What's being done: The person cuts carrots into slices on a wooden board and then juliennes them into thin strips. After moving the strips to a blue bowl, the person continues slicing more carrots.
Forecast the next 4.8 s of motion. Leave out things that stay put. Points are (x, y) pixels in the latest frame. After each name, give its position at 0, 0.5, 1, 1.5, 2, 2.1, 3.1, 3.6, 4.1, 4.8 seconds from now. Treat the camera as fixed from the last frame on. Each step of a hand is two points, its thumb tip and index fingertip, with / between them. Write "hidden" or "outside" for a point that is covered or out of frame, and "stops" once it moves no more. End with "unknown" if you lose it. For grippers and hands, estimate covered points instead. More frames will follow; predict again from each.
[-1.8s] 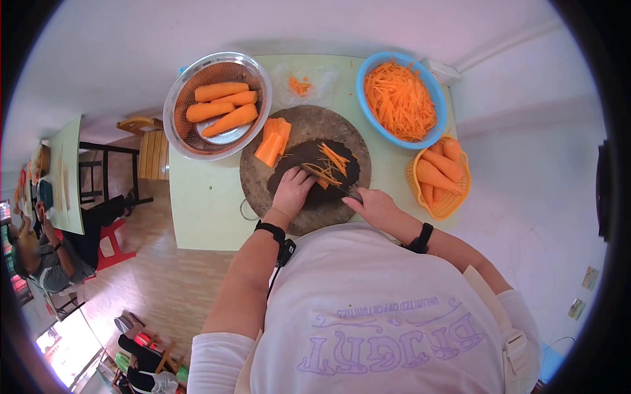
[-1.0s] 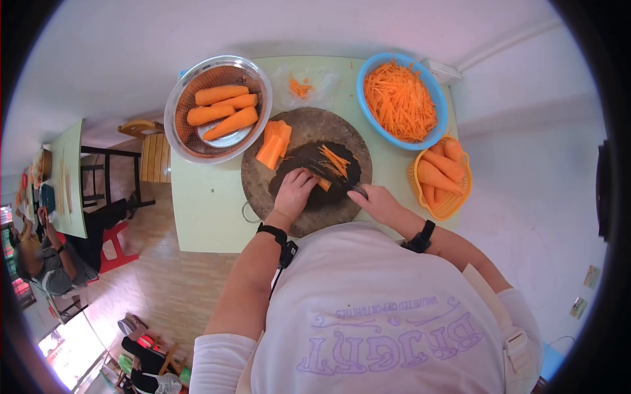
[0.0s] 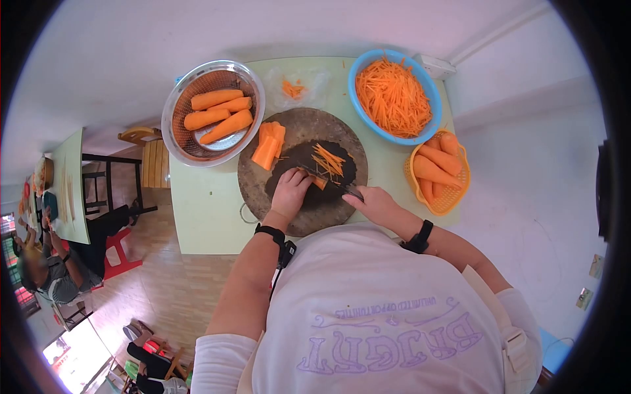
dark kitchen cleaver: (326, 177) (330, 167) (326, 179) (324, 178) (321, 173) (320, 176) (320, 177) (319, 179) (316, 170) (316, 174)
right hand: (345, 198)/(359, 200) (349, 190)/(360, 198) (345, 200)/(358, 201) (342, 199)/(356, 200) (342, 195)/(352, 195) (340, 199)/(352, 198) (339, 200)/(351, 200) (338, 201)/(350, 199) (337, 192)/(349, 194) (336, 197)/(347, 195)

